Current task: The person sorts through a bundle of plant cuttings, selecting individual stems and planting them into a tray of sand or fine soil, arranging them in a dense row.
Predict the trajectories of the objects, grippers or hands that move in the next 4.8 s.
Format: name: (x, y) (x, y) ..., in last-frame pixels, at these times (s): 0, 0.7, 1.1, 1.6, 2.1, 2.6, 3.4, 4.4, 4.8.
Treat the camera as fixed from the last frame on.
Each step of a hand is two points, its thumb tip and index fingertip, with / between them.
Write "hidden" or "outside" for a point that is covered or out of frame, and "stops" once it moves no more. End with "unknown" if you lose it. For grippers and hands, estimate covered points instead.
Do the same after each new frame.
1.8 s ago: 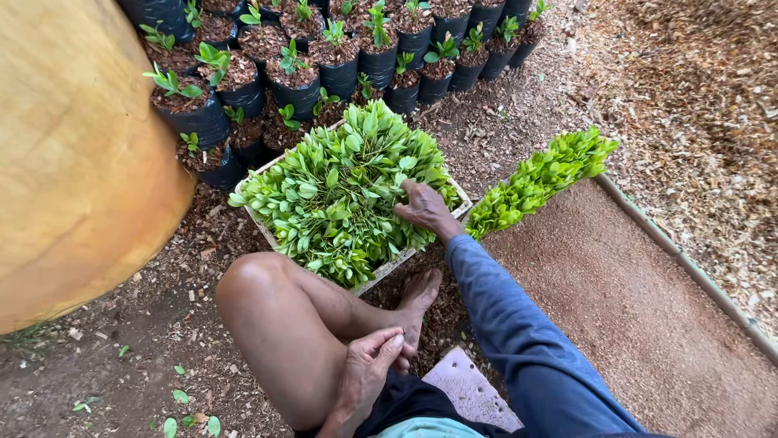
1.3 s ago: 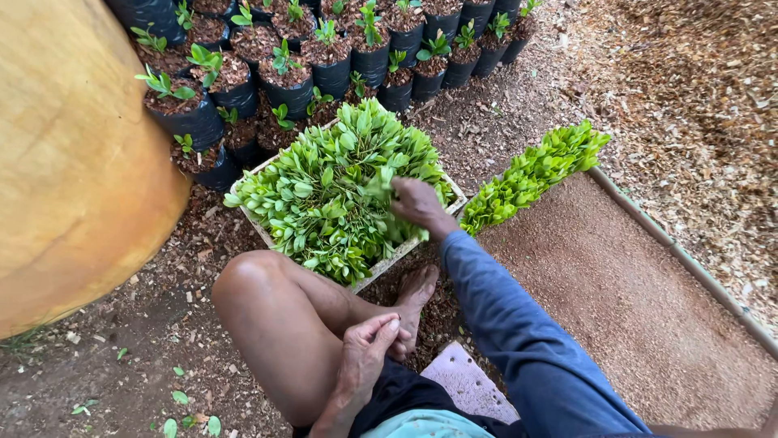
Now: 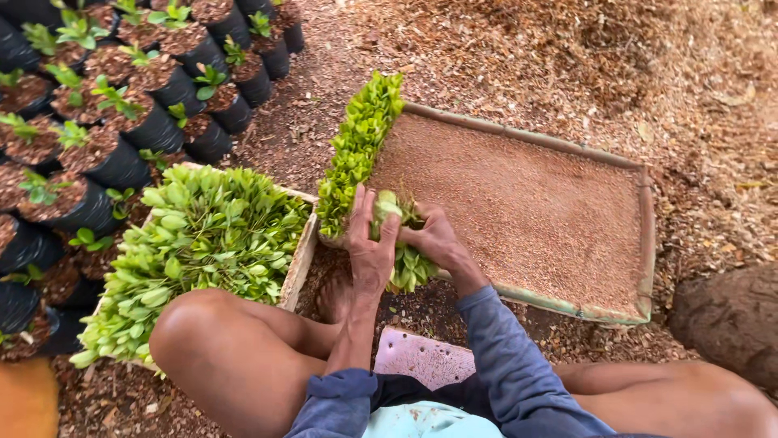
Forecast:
bundle of leafy cuttings: (401, 237) (394, 256) (382, 252) (383, 266) (402, 264) (395, 261) (399, 245) (405, 264) (383, 252)
left hand: (394, 212)/(371, 186) (378, 202)/(376, 192) (293, 211)/(315, 204) (282, 208)/(258, 202) (275, 210)/(277, 208) (350, 196)/(349, 194) (378, 229)/(371, 205) (387, 264)/(380, 286) (380, 254)/(384, 263)
right hand: (388, 234)/(391, 223) (366, 246)/(370, 226) (369, 262)/(366, 237) (368, 269)/(352, 245) (392, 263)/(376, 244) (374, 268)/(371, 249) (381, 230)/(388, 214) (387, 308)/(373, 306) (401, 307)/(365, 293)

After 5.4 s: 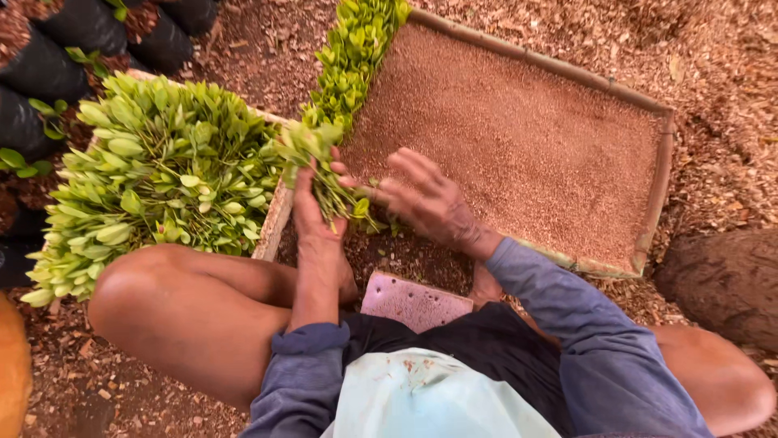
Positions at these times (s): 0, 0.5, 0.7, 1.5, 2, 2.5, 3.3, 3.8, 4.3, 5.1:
bundle of leafy cuttings: (319, 164) (266, 171) (264, 174) (292, 161) (254, 164) (276, 170) (281, 170) (284, 171) (291, 165) (269, 164)
pale-leaved cutting: hidden (375, 222) (354, 248) (426, 140) stops
small green cutting: hidden hidden hidden (345, 201) (406, 143) (346, 120) (344, 119) hidden hidden hidden
small green cutting: hidden hidden hidden hidden hidden hidden hidden hidden (324, 186) (342, 130)
left hand: (312, 158)/(327, 147) (264, 175)/(277, 155) (261, 174)/(274, 154) (291, 164)/(295, 147) (244, 166)/(248, 150) (270, 170)/(271, 155) (274, 172)/(279, 158) (282, 173)/(282, 156) (285, 166)/(305, 154) (261, 167)/(272, 151)
right hand: (392, 204)/(378, 184) (393, 237)/(388, 234) (374, 258)/(375, 259) (357, 228)/(342, 205) (387, 158)/(385, 152) (349, 131)/(345, 129) (352, 134)/(353, 126) (345, 140)/(350, 132) (341, 210)/(334, 200) (345, 146)/(342, 141)

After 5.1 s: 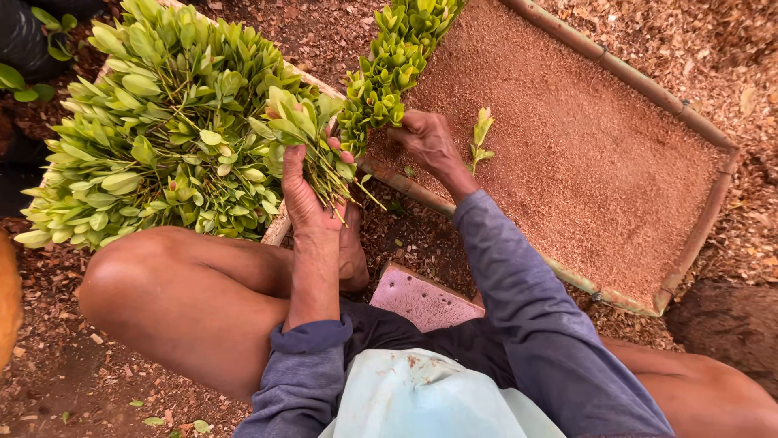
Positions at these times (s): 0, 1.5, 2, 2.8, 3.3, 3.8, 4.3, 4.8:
bundle of leafy cuttings: (309, 141) (312, 140) (308, 141) (315, 142) (328, 146) (341, 145) (288, 145) (347, 152)
long-stemmed cutting: hidden hidden hidden hidden hidden hidden (429, 133) (448, 142)
small green cutting: hidden (380, 180) (397, 119) (381, 114) hidden hidden hidden hidden
left hand: (300, 144)/(313, 127) (308, 143)/(322, 126) (299, 142)/(313, 125) (306, 143)/(320, 129) (320, 145)/(341, 134) (350, 145)/(334, 134) (284, 139)/(282, 131) (355, 151)/(349, 137)
right hand: (389, 130)/(387, 125) (405, 205)/(398, 199) (386, 138)/(385, 141) (384, 135)/(379, 132) (384, 147)/(388, 150) (356, 168)/(362, 156) (412, 148)/(413, 142) (458, 140)/(455, 136)

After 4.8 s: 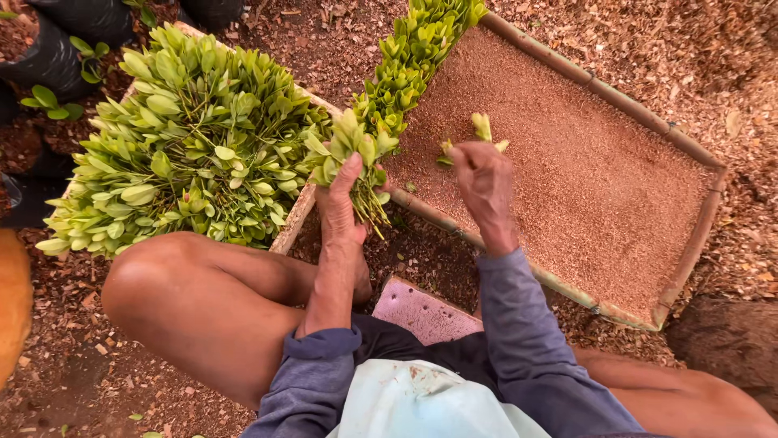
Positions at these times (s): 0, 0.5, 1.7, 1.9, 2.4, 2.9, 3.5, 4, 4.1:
bundle of leafy cuttings: (353, 162) (372, 163) (306, 151) (307, 152) (310, 151) (313, 151) (330, 155) (355, 159) (354, 160)
long-stemmed cutting: (447, 155) (465, 156) stops
small green cutting: hidden hidden (404, 151) (384, 147) (380, 143) hidden hidden hidden hidden
left hand: (360, 161)/(354, 148) (389, 174)/(365, 152) (308, 147)/(294, 137) (314, 148)/(296, 135) (315, 148)/(295, 135) (320, 150)/(299, 136) (331, 154)/(320, 137) (378, 162)/(338, 133) (373, 157)/(342, 139)
right hand: (456, 152)/(454, 149) (395, 180)/(396, 167) (394, 168)/(394, 157) (382, 166)/(385, 167) (379, 163)/(380, 163) (373, 165)/(373, 169) (381, 168)/(380, 175) (371, 173)/(379, 162) (383, 166)/(389, 159)

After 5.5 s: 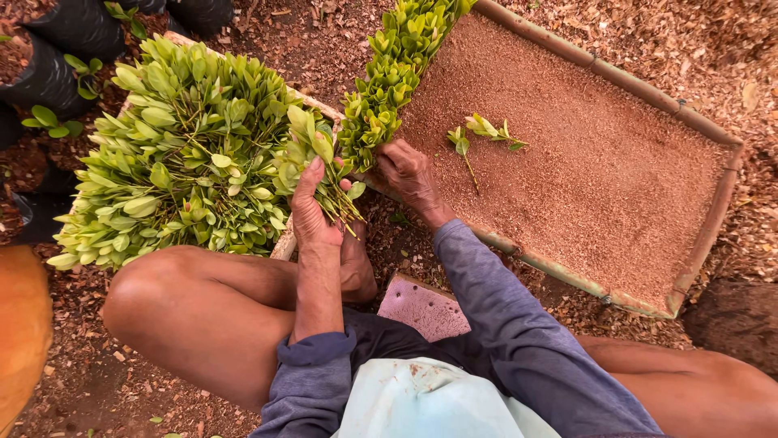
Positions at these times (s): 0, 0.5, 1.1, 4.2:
bundle of leafy cuttings: (314, 161) (320, 160) (350, 165) (426, 208)
left hand: (323, 161)/(318, 152) (329, 160)/(323, 152) (355, 161)/(352, 155) (437, 218)/(419, 189)
right hand: (378, 156)/(377, 154) (378, 158)/(376, 156) (378, 162)/(377, 162) outside

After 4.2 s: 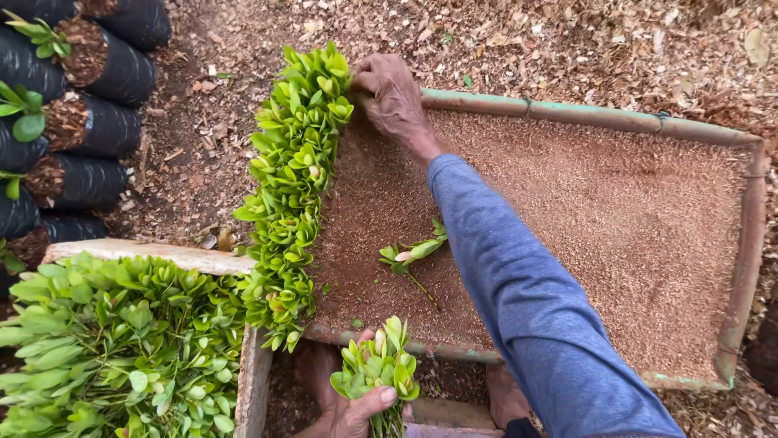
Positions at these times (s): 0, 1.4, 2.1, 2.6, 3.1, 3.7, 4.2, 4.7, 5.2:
bundle of leafy cuttings: (378, 371) (332, 356) (334, 355) (332, 353) (313, 344) (316, 371) (337, 357) stops
small green cutting: hidden (387, 96) (346, 77) hidden hidden hidden hidden hidden hidden
small green cutting: hidden hidden hidden hidden hidden (413, 237) (362, 94) (343, 105) hidden
left hand: (389, 395)/(369, 333) (343, 359)/(346, 334) (344, 359)/(331, 326) (342, 358)/(318, 322) (322, 349)/(317, 317) (330, 365)/(326, 324) (355, 356)/(320, 317) stops
right hand: (348, 91)/(354, 91) (383, 112)/(397, 122) (348, 92)/(349, 93) (359, 91)/(363, 105) (364, 165)/(370, 175) (389, 261)/(388, 256) (355, 111)/(361, 120) (367, 110)/(344, 100) (366, 109)/(367, 113)

